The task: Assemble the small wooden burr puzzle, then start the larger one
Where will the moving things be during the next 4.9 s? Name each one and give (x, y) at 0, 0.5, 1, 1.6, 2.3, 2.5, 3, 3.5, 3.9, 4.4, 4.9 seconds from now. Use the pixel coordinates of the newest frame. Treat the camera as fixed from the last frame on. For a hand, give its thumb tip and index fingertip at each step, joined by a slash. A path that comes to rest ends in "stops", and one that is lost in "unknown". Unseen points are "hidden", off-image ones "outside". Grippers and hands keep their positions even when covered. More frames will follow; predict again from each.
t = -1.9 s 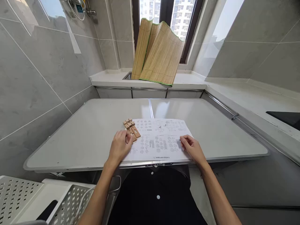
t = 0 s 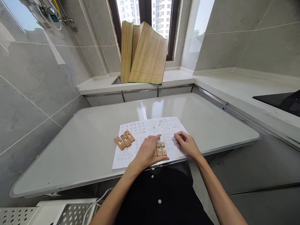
small light notched wooden puzzle bar: (164, 149) (163, 148) (165, 145) (159, 141) (155, 148) (151, 149) (150, 150) (149, 151) (149, 150) (148, 150) (146, 147)
left hand: (170, 159)/(163, 137) (159, 159)/(153, 143) (156, 157)/(148, 143) (157, 159)/(149, 143) (158, 159)/(150, 143) (156, 155)/(149, 143) (159, 159)/(151, 144) (159, 163)/(152, 146) (158, 165)/(152, 146) (158, 164)/(152, 147) (155, 158)/(148, 143)
right hand: (174, 134)/(176, 140) (164, 156)/(165, 149) (164, 150)/(166, 148) (163, 145)/(160, 142) (161, 144)/(155, 146) (160, 144)/(156, 145) (157, 148)/(157, 146) (155, 152)/(158, 150) (155, 150)/(158, 149) (155, 150)/(156, 149) (157, 141)/(159, 145)

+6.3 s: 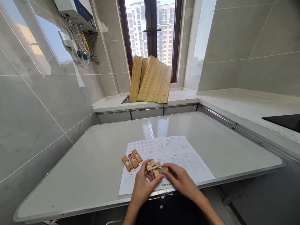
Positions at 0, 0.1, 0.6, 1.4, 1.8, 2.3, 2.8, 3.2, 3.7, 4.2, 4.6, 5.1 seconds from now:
small light notched wooden puzzle bar: (155, 169) (154, 169) (158, 173) (159, 175) (161, 177) (160, 176) (160, 175) (160, 173) (177, 144) (181, 140) stops
small light notched wooden puzzle bar: (164, 170) (164, 170) (163, 171) (164, 174) (164, 175) (163, 174) (162, 175) (161, 173) (177, 144) (181, 140) stops
small light notched wooden puzzle bar: (153, 166) (154, 166) (157, 169) (157, 171) (159, 172) (157, 173) (158, 174) (157, 172) (177, 144) (181, 140) stops
left hand: (163, 175)/(154, 161) (163, 176)/(154, 161) (166, 183)/(159, 163) (169, 187)/(161, 165) (169, 190)/(164, 167) (168, 189)/(161, 166) (167, 187)/(163, 166) (164, 185)/(159, 160) (161, 180)/(159, 167) (160, 181)/(159, 170) (162, 180)/(159, 170) unknown
right hand: (164, 172)/(162, 169) (165, 172)/(162, 169) (164, 175)/(165, 172) (165, 177)/(164, 173) (165, 179)/(164, 174) (168, 170)/(164, 167) (166, 170)/(165, 177) (166, 168)/(165, 176) (181, 145)/(183, 148) (181, 138)/(186, 143) (179, 149)/(182, 149) (171, 163)/(172, 167)

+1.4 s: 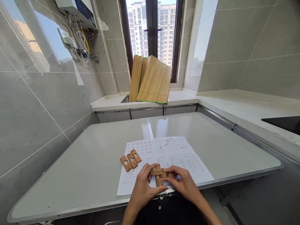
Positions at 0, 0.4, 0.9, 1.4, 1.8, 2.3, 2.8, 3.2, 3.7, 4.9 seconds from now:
small light notched wooden puzzle bar: (158, 176) (160, 178) (159, 176) (159, 176) (159, 173) (177, 145) (180, 141) stops
small light notched wooden puzzle bar: (163, 174) (163, 176) (162, 175) (161, 176) (160, 174) (177, 145) (180, 141) stops
small light notched wooden puzzle bar: (156, 172) (157, 173) (156, 173) (157, 175) (156, 172) (177, 145) (180, 141) stops
left hand: (168, 188)/(160, 166) (168, 191)/(163, 168) (167, 190)/(160, 166) (165, 188)/(162, 166) (162, 186)/(158, 161) (160, 180)/(158, 168) stops
right hand: (164, 177)/(163, 174) (164, 180)/(163, 175) (167, 171)/(163, 168) (165, 171)/(164, 178) (165, 169)/(164, 177) (180, 145)/(183, 149) (181, 139)/(185, 144) (178, 150)/(181, 149) (170, 163)/(171, 168) (173, 162)/(174, 167)

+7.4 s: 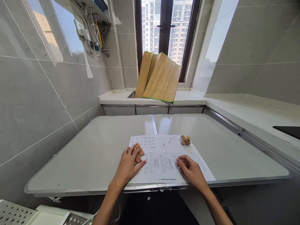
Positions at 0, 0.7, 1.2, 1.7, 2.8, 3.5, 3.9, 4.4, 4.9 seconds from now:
flat brown wooden plate with C-shaped slot: (137, 157) (139, 155) (140, 154) (140, 154) (160, 166) (158, 165) (158, 165) (158, 165) (160, 162)
flat brown wooden plate with closed slot: (140, 150) (141, 150) (142, 151) (144, 151) (166, 163) (166, 164) (165, 164) (166, 159) (166, 157)
left hand: (144, 161)/(141, 149) (145, 156)/(143, 149) (145, 156)/(144, 146) (146, 157)/(144, 146) (171, 176)/(168, 156) (155, 175)/(152, 158) (149, 169)/(148, 162) (148, 167)/(150, 164) (160, 165)/(157, 167)
right hand: (178, 159)/(177, 163) (178, 159)/(178, 162) (178, 159)/(178, 162) (178, 159)/(178, 163) (177, 159)/(177, 163) (170, 171)/(170, 157) (166, 173)/(166, 156) (165, 163)/(168, 154) (165, 163)/(169, 153)

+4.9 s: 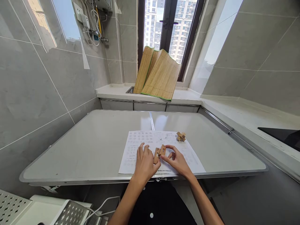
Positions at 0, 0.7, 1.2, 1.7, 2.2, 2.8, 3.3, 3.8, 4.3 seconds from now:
flat brown wooden plate with closed slot: (163, 151) (165, 149) (168, 147) (168, 150) (169, 153) (170, 154) (170, 154) (169, 156) (170, 152)
left hand: (157, 158)/(154, 160) (156, 152)/(156, 159) (154, 151)/(153, 155) (155, 152)/(153, 156) stops
right hand: (162, 156)/(165, 148) (164, 154)/(166, 147) (169, 150)/(169, 146) (169, 156)/(167, 145) (169, 157)/(166, 145) (170, 160)/(166, 146) (170, 160)/(166, 146) (169, 161)/(164, 149) (173, 154)/(167, 146)

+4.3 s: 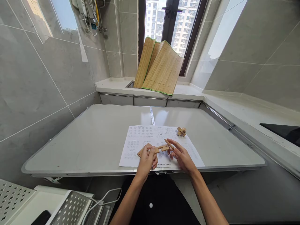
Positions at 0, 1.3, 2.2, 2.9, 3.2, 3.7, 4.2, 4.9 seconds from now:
flat brown wooden plate with C-shaped slot: (161, 149) (160, 151) (163, 150) (161, 152) (160, 152) (160, 153) (165, 155) (165, 155)
flat brown wooden plate with closed slot: (170, 146) (169, 149) (170, 149) (168, 151) (168, 151) (167, 151) (164, 155) (163, 155)
right hand: (173, 148)/(167, 140) (171, 154)/(166, 142) (172, 157)/(168, 139) (168, 160)/(166, 141) (167, 161)/(165, 142) (167, 163)/(164, 142) (164, 169)/(161, 144) (163, 169)/(160, 144)

